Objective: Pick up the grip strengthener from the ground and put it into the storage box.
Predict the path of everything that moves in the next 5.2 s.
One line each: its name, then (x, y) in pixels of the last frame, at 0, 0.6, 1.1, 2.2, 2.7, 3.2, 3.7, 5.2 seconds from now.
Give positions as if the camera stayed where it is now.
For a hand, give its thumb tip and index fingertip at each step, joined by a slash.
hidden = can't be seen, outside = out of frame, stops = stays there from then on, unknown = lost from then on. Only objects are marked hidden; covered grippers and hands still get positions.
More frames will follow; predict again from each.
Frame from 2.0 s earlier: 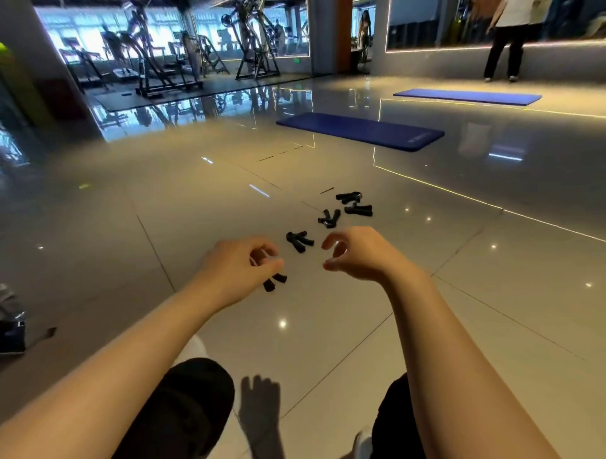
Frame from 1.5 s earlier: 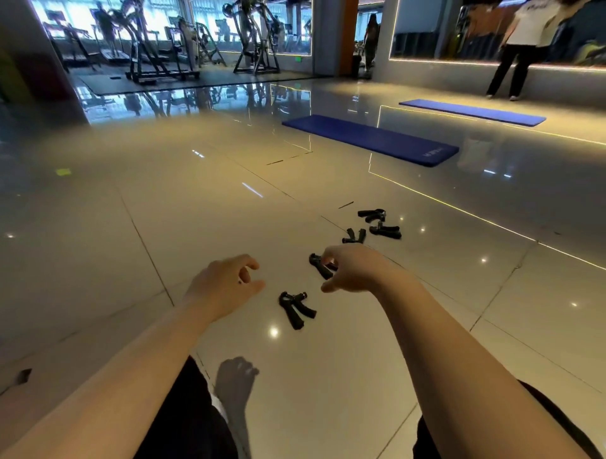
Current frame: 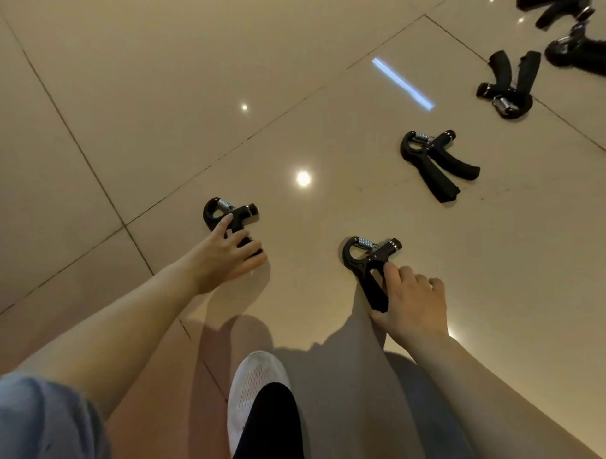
black grip strengthener: (370, 267) outside hidden hidden hidden hidden hidden hidden
right hand: (373, 304)/(384, 267) outside unknown

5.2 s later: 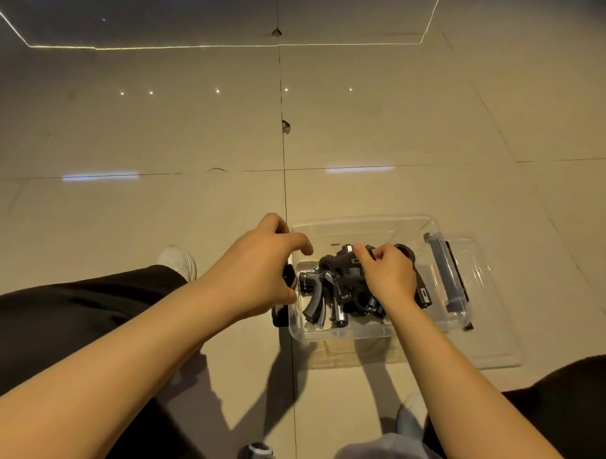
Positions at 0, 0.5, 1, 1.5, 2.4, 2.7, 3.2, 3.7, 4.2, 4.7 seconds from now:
black grip strengthener: (288, 279) (284, 281) (275, 276) (284, 262) (420, 261) (404, 262) (399, 261) (394, 273) (402, 262) (402, 262)
left hand: (299, 291)/(316, 243) (299, 299)/(306, 252) (292, 294)/(291, 249) (295, 281)/(298, 236) (342, 297)/(320, 270) (337, 294)/(319, 271) (326, 296)/(316, 274) (320, 296)/(314, 275) stops
right hand: (357, 242)/(370, 261) (350, 274)/(354, 293) (345, 294)/(345, 293) (333, 292)/(341, 290) (443, 262)/(439, 242) (425, 264)/(422, 258) (413, 281)/(407, 260) (386, 257)/(383, 251) (352, 282)/(344, 245) (359, 292)/(345, 247)

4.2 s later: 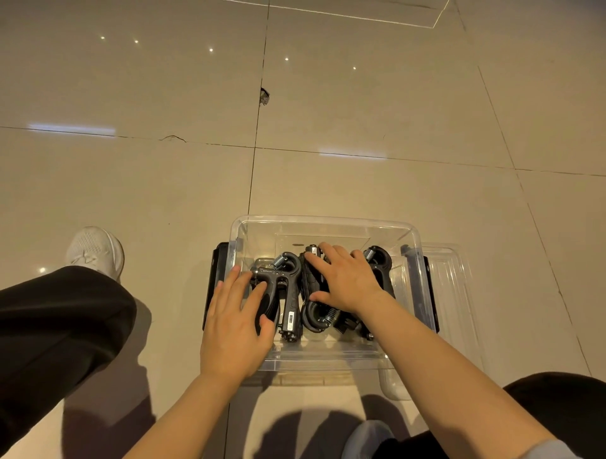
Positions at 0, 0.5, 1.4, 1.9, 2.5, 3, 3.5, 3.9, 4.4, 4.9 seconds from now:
left hand: (263, 314)/(261, 286) (263, 313)/(261, 287) (279, 312)/(267, 266) outside unknown
right hand: (309, 294)/(306, 248) (314, 307)/(306, 251) (355, 334)/(359, 277) (209, 412)/(190, 272) unknown

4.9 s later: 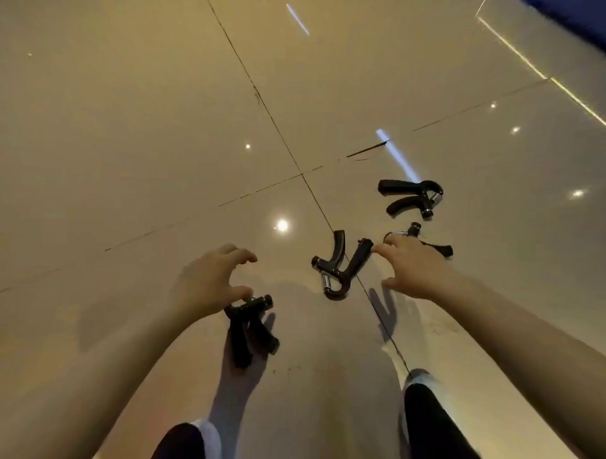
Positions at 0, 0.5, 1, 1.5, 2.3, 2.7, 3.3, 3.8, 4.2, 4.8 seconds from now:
black grip strengthener: (250, 326) (253, 328) (248, 316) (250, 310) hidden hidden hidden hidden hidden hidden
black grip strengthener: (341, 266) (333, 273) (332, 296) (335, 303) hidden hidden hidden hidden hidden hidden
left hand: (255, 288)/(259, 256) (227, 362)/(253, 308) (238, 350)/(275, 333) (268, 359)/(294, 325) unknown
right hand: (380, 279)/(369, 242) (348, 270)/(327, 250) (355, 326)/(340, 277) (344, 343)/(341, 296) unknown

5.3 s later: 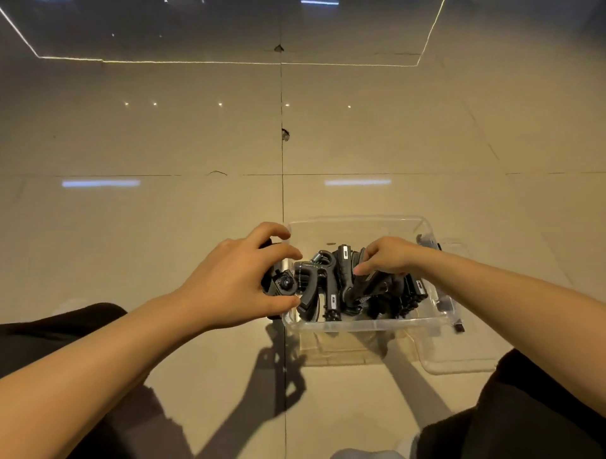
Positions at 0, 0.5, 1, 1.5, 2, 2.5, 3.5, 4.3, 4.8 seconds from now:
black grip strengthener: (281, 280) (294, 285) (270, 284) (278, 283) (300, 261) (320, 254) (312, 284) hidden hidden
black grip strengthener: (365, 281) (363, 277) (353, 281) (352, 283) (354, 292) (354, 292) (354, 292) hidden hidden
left hand: (300, 301)/(303, 258) (322, 302)/(312, 262) (295, 298)/(287, 246) (302, 302)/(297, 245) (312, 292)/(296, 194) (309, 297)/(287, 230) (314, 266)/(318, 236) outside/(1, 287) outside
right hand: (351, 271)/(363, 270) (345, 242)/(361, 251) (332, 243)/(350, 234) (362, 285)/(334, 266) (321, 270)/(305, 241) (335, 270)/(321, 257) (305, 286)/(295, 267) (38, 323)/(44, 270) outside

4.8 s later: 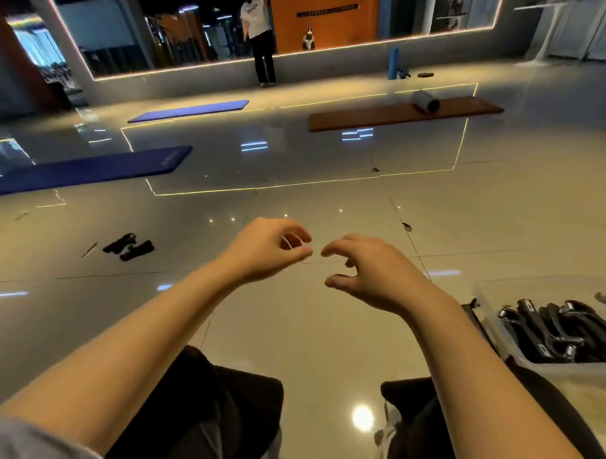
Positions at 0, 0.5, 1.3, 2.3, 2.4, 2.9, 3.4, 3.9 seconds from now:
black grip strengthener: (120, 243) (120, 243) (120, 243) (120, 243) (120, 243) (124, 240) (108, 212) (122, 178)
black grip strengthener: (137, 251) (137, 251) (137, 251) (137, 251) (137, 251) (134, 250) (139, 213) (147, 171)
left hand: (313, 249)/(311, 241) (99, 236)/(100, 232) (45, 193)/(43, 191) (111, 237)/(104, 229) (114, 242)/(105, 234) (120, 247)/(111, 238) (110, 212)/(108, 204) (118, 170)/(114, 163)
right hand: (323, 278)/(317, 251) (144, 237)/(154, 217) (90, 185)/(94, 175) (141, 242)/(142, 231) (144, 244)/(141, 234) (148, 247)/(142, 241) (134, 216)/(140, 208) (139, 167)/(156, 150)

